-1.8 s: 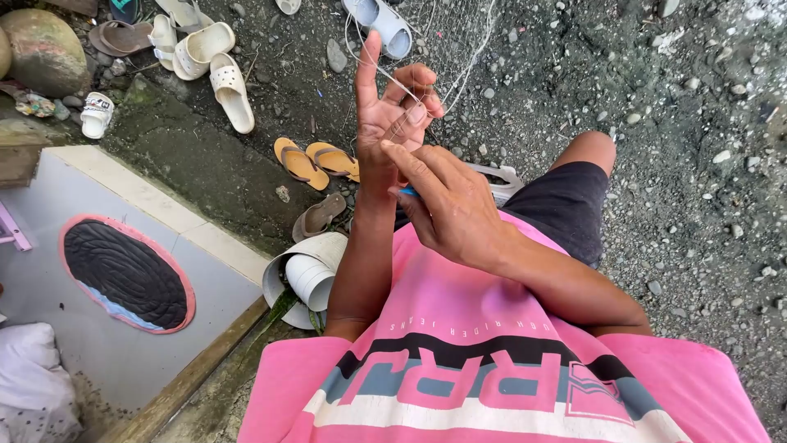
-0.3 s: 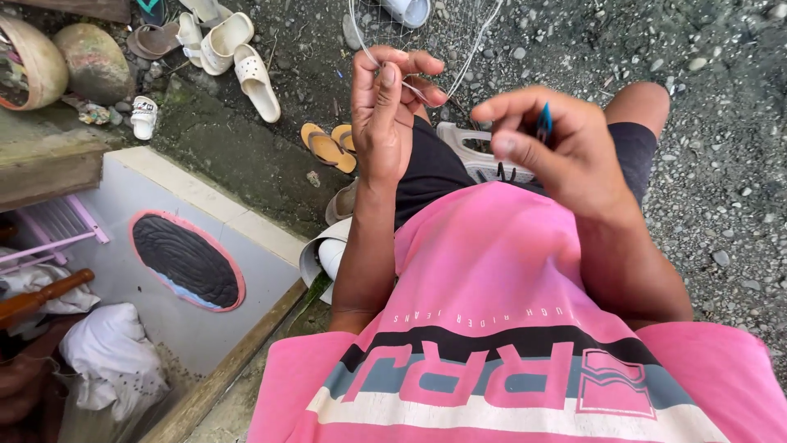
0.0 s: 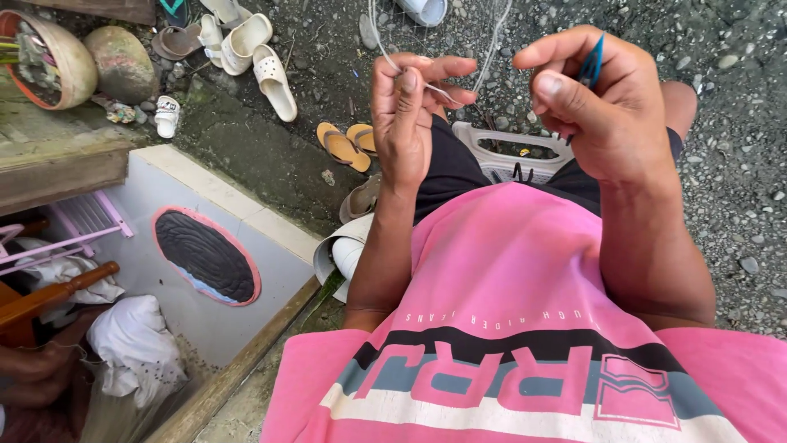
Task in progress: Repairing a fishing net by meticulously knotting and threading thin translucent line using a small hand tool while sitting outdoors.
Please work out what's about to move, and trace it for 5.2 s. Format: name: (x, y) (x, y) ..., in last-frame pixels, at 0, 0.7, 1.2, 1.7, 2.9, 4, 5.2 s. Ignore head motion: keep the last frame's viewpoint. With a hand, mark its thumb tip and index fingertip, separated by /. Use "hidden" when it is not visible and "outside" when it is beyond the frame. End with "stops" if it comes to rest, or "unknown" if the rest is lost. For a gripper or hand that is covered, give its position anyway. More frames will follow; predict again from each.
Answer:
blue netting needle: (590, 66) (619, 86) (598, 107) (568, 102) (544, 107) (541, 131) (502, 152)
translucent fishing net with white edge cord: (437, 55) (460, 49) (468, 49) (476, 52) (489, 44) (490, 42) (446, 43)
left hand: (412, 77)/(424, 73) (414, 79)/(431, 82) (422, 78)/(435, 76) (441, 92)/(442, 86) (460, 90)/(466, 98) (470, 90)/(455, 93) (413, 78)/(403, 82)
right hand: (539, 79)/(524, 59) (568, 95)/(554, 79) (540, 106)/(533, 98) (527, 86)/(515, 63) (504, 91)/(504, 102) (500, 96)/(497, 97) (524, 123)/(479, 85)

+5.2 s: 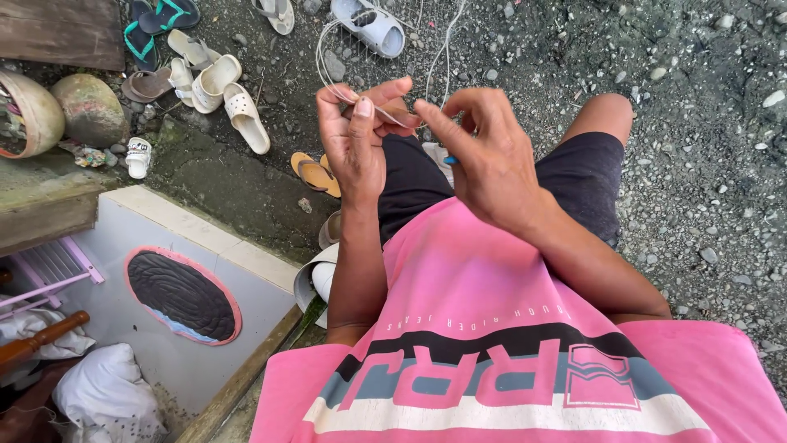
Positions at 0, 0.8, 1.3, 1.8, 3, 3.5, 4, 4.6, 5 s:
blue netting needle: (451, 160) (586, 125) (507, 115) (456, 149) (572, 115) (499, 93) (492, 94) (464, 100) (460, 112)
translucent fishing net with white edge cord: (391, 68) (395, 77) (409, 81) (416, 70) (379, 61) (390, 72) (401, 75) (410, 74) (411, 75)
left hand: (364, 100)/(357, 104) (377, 102)/(367, 110) (392, 106)/(386, 111) (412, 115)/(402, 114) (367, 111)/(361, 113) (364, 108)/(364, 109) (371, 106)/(364, 104) (392, 110)/(375, 101) (393, 113)/(378, 102)
right hand: (469, 133)/(422, 102) (610, 144)/(555, 88) (494, 133)/(489, 108) (434, 157)/(474, 109) (559, 128)/(542, 107) (473, 86)/(483, 88) (462, 93)/(467, 99) (464, 104)/(463, 92) (453, 108)/(453, 102)

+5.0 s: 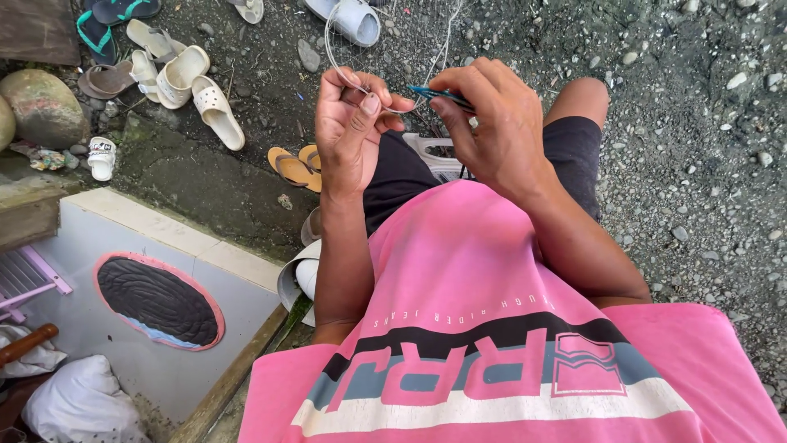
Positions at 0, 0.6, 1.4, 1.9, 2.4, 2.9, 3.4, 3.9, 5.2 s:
blue netting needle: (443, 96) (426, 80) (493, 109) (463, 110) (435, 110) (437, 118) (476, 113) (502, 74) (463, 256)
translucent fishing net with white edge cord: (391, 59) (381, 49) (388, 58) (389, 58) (393, 62) (405, 58) (420, 58) (435, 52) (419, 61)
left hand: (374, 99)/(357, 88) (380, 101)/(363, 89) (393, 123)/(361, 98) (392, 140)/(361, 100) (386, 147)/(369, 101) (390, 140)/(378, 99) (436, 130)/(395, 92) (438, 118)/(411, 91) (411, 119)/(387, 104)
right hand: (435, 92)/(435, 86) (413, 81)/(407, 51) (492, 101)/(494, 100) (480, 167)/(448, 154) (437, 110)/(438, 104) (440, 122)/(447, 111) (475, 120)/(466, 107) (501, 85)/(497, 74) (463, 235)/(424, 234)

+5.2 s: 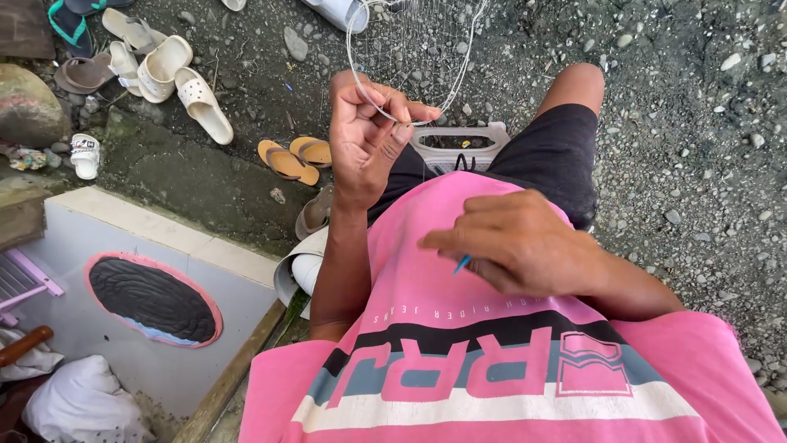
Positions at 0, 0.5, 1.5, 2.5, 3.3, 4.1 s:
blue netting needle: (462, 263) (459, 187) (413, 204) (429, 302) (392, 114) (334, 247)
translucent fishing net with white edge cord: (412, 64) (407, 69) (395, 78) (362, 56) (358, 69) (360, 0)
left hand: (405, 125)/(380, 109) (405, 132)/(379, 116) (390, 140)/(368, 121) (351, 143)/(340, 106) (322, 172)/(349, 118) (371, 199)/(371, 105)
right hand: (462, 242)/(422, 241) (463, 183)/(442, 168) (409, 180)/(388, 182) (429, 249)/(385, 263) (399, 105)/(413, 97) (345, 287)/(332, 275)

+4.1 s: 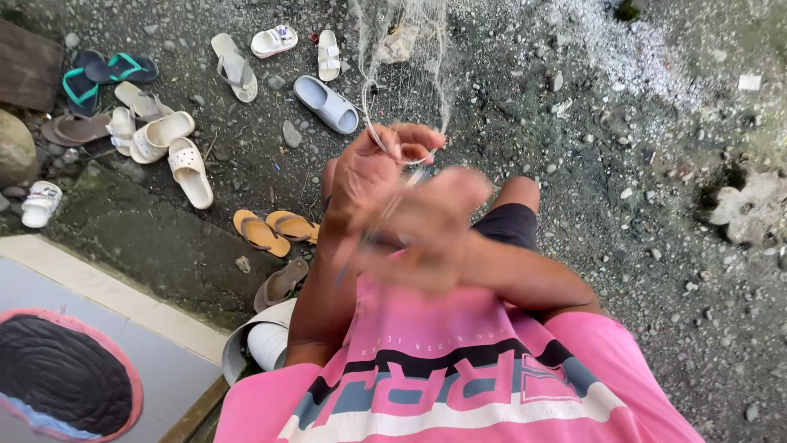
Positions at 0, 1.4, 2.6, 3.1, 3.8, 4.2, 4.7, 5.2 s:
blue netting needle: (369, 240) (587, 174) (481, 167) (549, 134) (434, 171) (370, 172) (406, 181) (428, 171)
translucent fishing net with white edge cord: (403, 89) (399, 126) (407, 140) (401, 122) (439, 147) (389, 125) (368, 116) (392, 99)
small blue-handled thread snips: hidden hidden hidden hidden (429, 253) (436, 213) (443, 164) (439, 154)
left hand: (390, 220)/(394, 156) (419, 167)/(388, 167) (413, 176)/(395, 179) (407, 170)/(383, 164) (410, 137)/(400, 143) (353, 128)/(362, 133) (349, 149)/(361, 153) (378, 134)/(388, 138)
right hand: (373, 273)/(363, 263) (611, 182)/(554, 217) (440, 176)/(431, 182) (530, 123)/(522, 123) (464, 200)/(486, 139) (414, 258)/(431, 232) (449, 166)/(435, 155) (439, 157)/(437, 155)

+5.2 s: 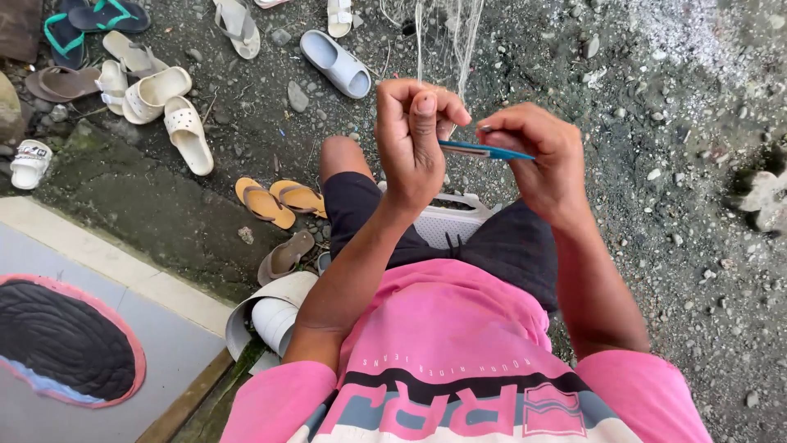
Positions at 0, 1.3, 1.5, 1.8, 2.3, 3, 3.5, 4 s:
blue netting needle: (480, 150) (445, 181) (435, 179) (438, 195) (447, 210) (458, 211) stops
translucent fishing net with white edge cord: (443, 55) (454, 82) (433, 79) (448, 97) (455, 114) (475, 120) stops
small blue-handled thread snips: (486, 129) (543, 245) (518, 239) (481, 231) (554, 190) (553, 182) (505, 167) (502, 163)
left hand: (424, 101)/(432, 106) (424, 130)/(434, 129) (414, 134)/(426, 127) (413, 144)/(424, 139) (416, 160)/(428, 151) (431, 162)/(445, 158) (442, 166)/(455, 160) (440, 161)/(450, 156)
right hand: (486, 132)/(481, 130) (578, 246)/(565, 214) (523, 223)/(513, 230) (484, 220)/(482, 217) (529, 175)/(527, 168) (521, 166)/(527, 163) (494, 164)/(503, 155) (494, 160)/(498, 150)

